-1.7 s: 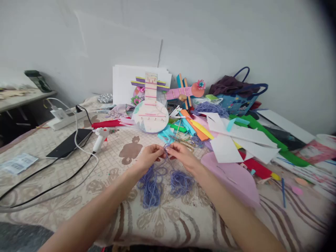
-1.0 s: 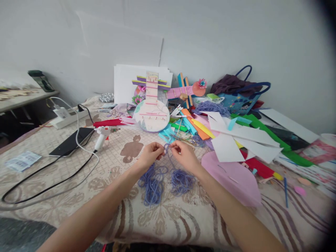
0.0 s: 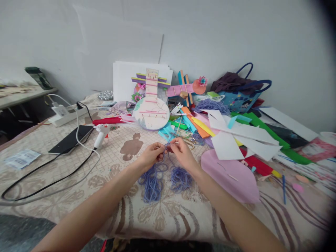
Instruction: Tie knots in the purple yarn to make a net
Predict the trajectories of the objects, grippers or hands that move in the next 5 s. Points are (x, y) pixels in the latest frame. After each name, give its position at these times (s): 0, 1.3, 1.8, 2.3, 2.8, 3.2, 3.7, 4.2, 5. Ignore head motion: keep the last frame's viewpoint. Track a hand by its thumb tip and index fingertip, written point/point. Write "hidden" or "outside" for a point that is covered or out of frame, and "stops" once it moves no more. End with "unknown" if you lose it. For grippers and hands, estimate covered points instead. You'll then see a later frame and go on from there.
left hand: (168, 148)/(164, 150) (168, 151)/(167, 152) (166, 150)/(164, 152) (170, 156)/(170, 159) (167, 147)/(167, 151) (163, 141)/(163, 143) (154, 149)/(154, 145) (151, 159)/(152, 158) (148, 186)/(153, 185)
right hand: (171, 144)/(170, 143) (170, 152)/(171, 155) (171, 151)/(171, 154) (169, 148)/(174, 152) (167, 151)/(169, 154) (165, 156)/(167, 158) (171, 147)/(174, 150) (169, 149)/(171, 152) (156, 160)/(161, 164)

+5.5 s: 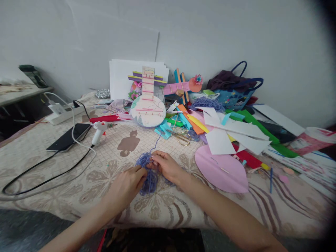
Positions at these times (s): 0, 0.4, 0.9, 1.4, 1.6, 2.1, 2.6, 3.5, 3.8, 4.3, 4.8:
purple yarn bundle: (148, 174) (143, 174) (140, 172) (140, 172) (140, 172) (140, 172) (144, 167) (169, 185) (157, 175) (134, 147) (134, 147)
left hand: (143, 177)/(145, 180) (126, 179)/(126, 175) (84, 178)/(84, 185) (88, 214)/(93, 198) (139, 183)/(142, 175) (180, 175)/(183, 166) (138, 177)/(144, 174) (165, 185)/(169, 184) (150, 172)/(155, 173) (160, 179)/(163, 165) (160, 173)/(163, 174)
right hand: (151, 157)/(155, 161) (151, 156)/(156, 161) (151, 156)/(155, 159) (156, 149)/(158, 152) (162, 143)/(164, 146) (167, 139)/(167, 144) (163, 141)/(164, 145) (164, 141)/(165, 145) (160, 144)/(161, 149) (163, 142)/(163, 146) (164, 142)/(166, 147)

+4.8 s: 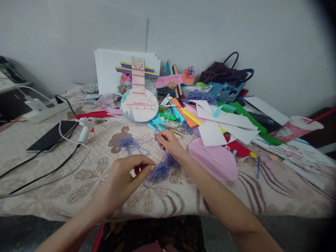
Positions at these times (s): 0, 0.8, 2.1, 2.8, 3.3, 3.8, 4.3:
purple yarn bundle: (171, 161) (171, 161) (171, 161) (171, 161) (171, 161) (171, 161) (174, 147)
left hand: (151, 167)/(154, 167) (159, 137)/(158, 139) (158, 140)/(156, 142) (158, 142)/(157, 143) (156, 138)/(155, 141) (156, 136)/(153, 138) (154, 135)/(152, 137)
right hand: (156, 135)/(158, 141) (161, 137)/(162, 141) (161, 141)/(160, 144) (160, 142)/(159, 144) (159, 143)/(157, 145) (158, 146)/(156, 143) (178, 144)/(177, 144)

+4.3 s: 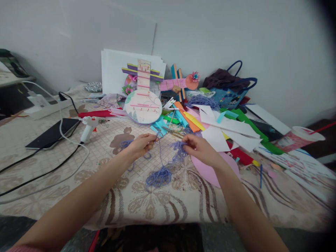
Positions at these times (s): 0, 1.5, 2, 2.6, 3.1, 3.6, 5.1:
purple yarn bundle: (180, 152) (177, 164) stops
left hand: (159, 138)/(156, 140) (163, 141)/(159, 143) (164, 143)/(160, 145) (164, 142)/(160, 143) (167, 148)/(163, 149) (164, 144)/(161, 145) (163, 143)/(160, 144)

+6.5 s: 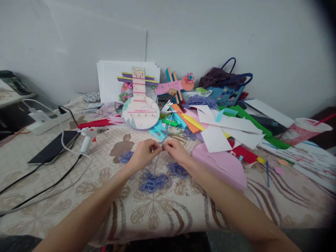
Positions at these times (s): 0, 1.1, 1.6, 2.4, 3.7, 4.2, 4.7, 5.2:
purple yarn bundle: (125, 157) hidden (134, 156) (122, 161) stops
purple yarn bundle: (154, 183) (156, 183) (159, 184) (165, 186) stops
left hand: (160, 149)/(160, 151) (151, 188)/(155, 189) (124, 156)/(130, 156) (165, 145)/(164, 145) (162, 150)/(160, 153) stops

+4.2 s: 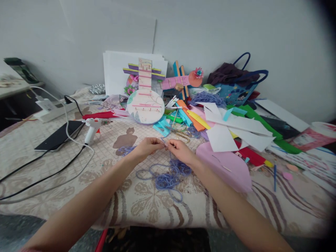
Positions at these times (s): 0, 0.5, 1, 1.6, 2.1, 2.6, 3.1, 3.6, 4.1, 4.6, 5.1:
purple yarn bundle: (180, 167) (180, 167) (180, 167) (180, 167) (180, 166) (164, 149) (154, 167) stops
purple yarn bundle: (166, 181) (166, 181) (166, 181) (166, 181) (166, 181) (166, 181) (166, 179) (177, 171) (178, 178) (178, 173) (179, 169)
left hand: (166, 146)/(165, 148) (166, 144)/(162, 148) (166, 146)/(164, 148) (165, 143)/(162, 145) (163, 141)/(161, 143) (163, 140)/(160, 142) (162, 139)/(158, 141) (162, 140)/(159, 142) (162, 140)/(160, 142) (166, 147)/(163, 148) (168, 148)/(164, 149)
right hand: (165, 144)/(167, 150) (165, 147)/(168, 150) (167, 148)/(168, 151) (163, 153)/(161, 155) (188, 168)/(183, 160) (173, 152)/(171, 146) (167, 184)/(165, 172) (175, 163)/(171, 162) (164, 170)/(162, 170) (167, 164)/(167, 167) (188, 136)/(188, 137)

